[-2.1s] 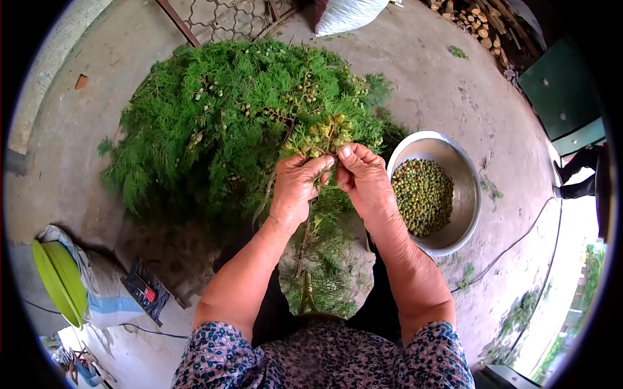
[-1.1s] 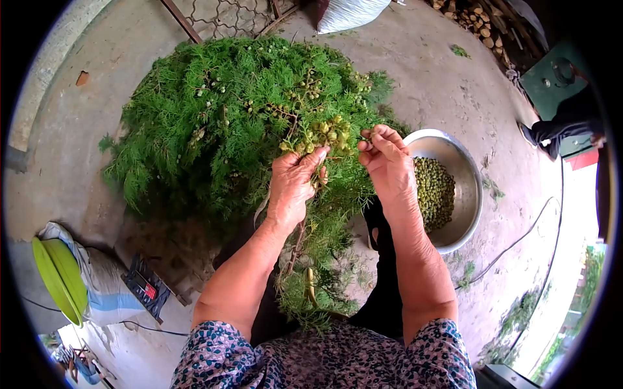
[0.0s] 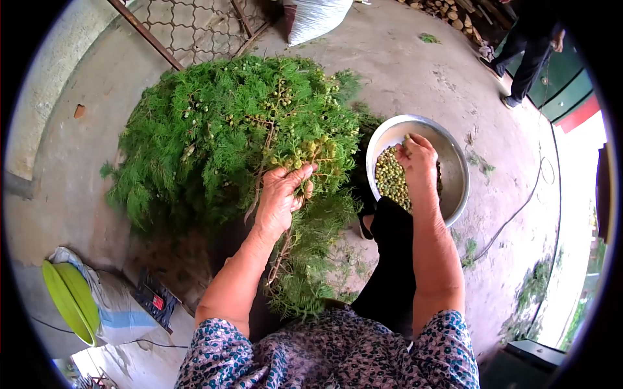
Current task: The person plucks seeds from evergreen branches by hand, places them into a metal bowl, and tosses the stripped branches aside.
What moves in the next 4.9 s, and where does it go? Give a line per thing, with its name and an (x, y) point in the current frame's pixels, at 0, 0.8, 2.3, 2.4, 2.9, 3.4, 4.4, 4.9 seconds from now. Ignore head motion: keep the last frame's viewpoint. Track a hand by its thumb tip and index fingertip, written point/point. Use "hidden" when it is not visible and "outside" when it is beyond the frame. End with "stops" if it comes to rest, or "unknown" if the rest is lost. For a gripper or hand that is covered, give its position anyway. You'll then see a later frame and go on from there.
evergreen branch with seed cones: (311, 219) (328, 281) (317, 300) (318, 299) (322, 297) (322, 304) stops
left hand: (307, 168)/(313, 169) (340, 246)/(342, 244) (331, 277)/(334, 272) (329, 271)/(333, 267) (330, 276)/(334, 271) (333, 278)/(334, 277) (331, 271)/(328, 275) (330, 279)/(329, 280)
right hand: (407, 139)/(408, 133) (359, 229)/(368, 215) (383, 220)/(378, 226) (388, 223)/(383, 229) (368, 233)/(359, 234) (354, 263)/(341, 261) (358, 243)/(355, 241) (348, 258)/(337, 258)

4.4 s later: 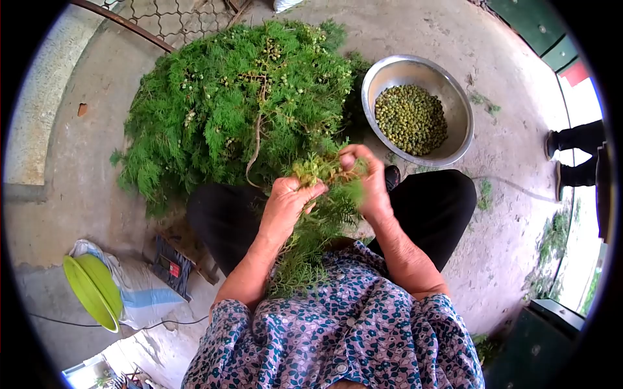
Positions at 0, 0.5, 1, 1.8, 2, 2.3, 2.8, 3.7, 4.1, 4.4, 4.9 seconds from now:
left hand: (322, 184)/(321, 190) (321, 192)/(322, 195) (329, 196)/(328, 199) (311, 178)/(314, 182) (309, 174)/(314, 179) (308, 169)/(313, 175) (313, 174)/(317, 178) (314, 183)/(315, 185) (328, 183)/(324, 181) (324, 180)/(318, 184) (316, 170)/(318, 172)
right hand: (347, 153)/(345, 153) (338, 167)/(328, 171) (336, 184)/(326, 181) (445, 108)/(432, 107) (463, 109)/(449, 116) (398, 128)/(392, 126) (333, 167)/(327, 165) (316, 185)/(316, 162) (346, 160)/(340, 162) (332, 175)/(328, 165) (401, 116)/(394, 116)

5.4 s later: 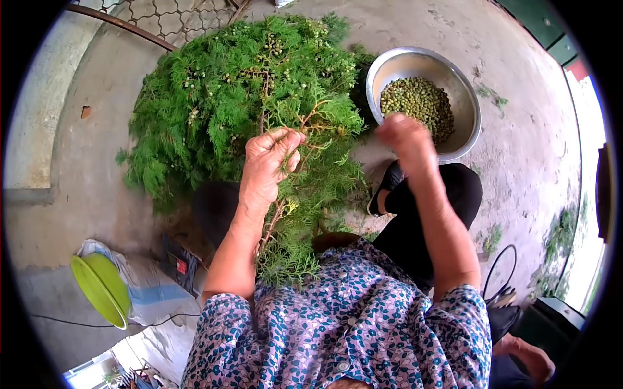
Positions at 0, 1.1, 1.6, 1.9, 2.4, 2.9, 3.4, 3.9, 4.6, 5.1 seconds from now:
evergreen branch with seed cones: (304, 185) (345, 151) (301, 147) (302, 143) (306, 149) (314, 150) (317, 151) (312, 153) (300, 156) (305, 159)
left hand: (296, 131)/(303, 138) (303, 132)/(294, 122) (286, 132)/(276, 111) (289, 128)/(278, 106) (303, 137)/(293, 111) (314, 151)/(298, 110) (318, 156)/(310, 112) (314, 157)/(301, 106) (290, 141)/(290, 127) (259, 133)/(265, 145)
right hand: (396, 120)/(387, 126) (322, 163)/(318, 161) (358, 151)/(355, 143) (319, 133)/(322, 122) (337, 129)/(331, 130) (330, 135)/(332, 131) (333, 137)/(332, 135) (327, 155)/(326, 139) (437, 81)/(446, 64) (328, 152)/(329, 146)

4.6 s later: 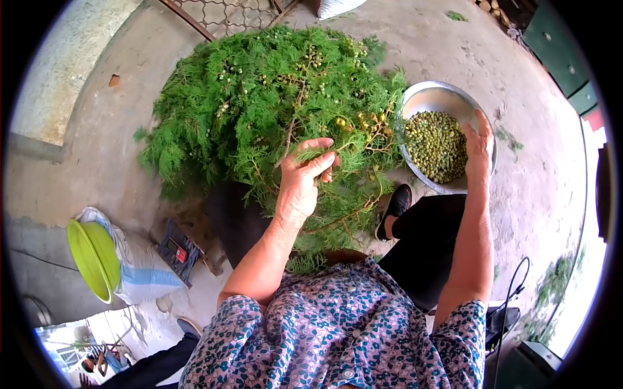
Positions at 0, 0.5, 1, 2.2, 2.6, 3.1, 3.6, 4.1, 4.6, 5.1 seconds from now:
evergreen branch with seed cones: (336, 170) (338, 174) (335, 170) (338, 167) (363, 129) (368, 141) (362, 141) (366, 157) (359, 157) (352, 149)
left hand: (329, 154)/(331, 141) (300, 140)/(304, 153) (339, 159)/(323, 165) (308, 131)/(318, 138) (365, 123)/(359, 124) (377, 129)/(366, 139) (353, 127)/(356, 127) (371, 155)/(370, 155) (366, 148)/(349, 151) (355, 132)/(346, 131)
right hand: (466, 121)/(476, 107) (359, 171)/(360, 166) (347, 176)/(343, 159) (345, 164)/(335, 164) (357, 134)/(350, 143) (366, 140)/(354, 145) (390, 178)/(394, 170) (382, 155)/(393, 137) (430, 147)/(423, 139) (394, 160)/(393, 155)

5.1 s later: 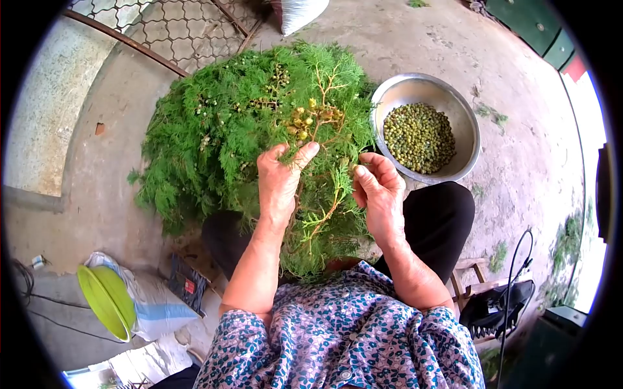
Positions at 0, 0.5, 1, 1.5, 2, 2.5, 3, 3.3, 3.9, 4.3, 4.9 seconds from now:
evergreen branch with seed cones: (316, 165) (320, 167) (316, 169) (303, 166) (307, 166) (289, 166) (291, 165) (286, 170) (252, 189) (236, 175) (269, 138)
left hand: (316, 148)/(308, 149) (321, 152)/(307, 168) (314, 149)/(303, 165) (293, 142)/(285, 167) (301, 144)/(291, 169) (278, 137)/(278, 152) (280, 140)/(278, 148) (258, 141)/(263, 140) (207, 175)/(225, 141) (180, 140)/(194, 126) (231, 95)/(234, 96)
right hand: (360, 168)/(359, 162) (343, 168)/(357, 160) (354, 157)/(358, 157) (383, 151)/(377, 153) (335, 167)/(345, 154) (361, 165)/(363, 159) (352, 152)/(349, 159) (432, 123)/(424, 124) (434, 123)/(430, 121) (414, 124)/(406, 123) (383, 137)/(379, 138)

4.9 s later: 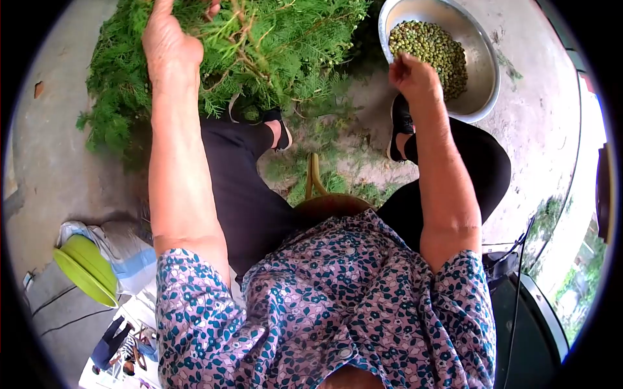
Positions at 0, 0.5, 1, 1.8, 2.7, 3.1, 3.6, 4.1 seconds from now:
evergreen branch with seed cones: (238, 39) (282, 40) outside outside outside outside outside outside
right hand: (405, 52)/(397, 51) outside outside outside outside outside outside outside

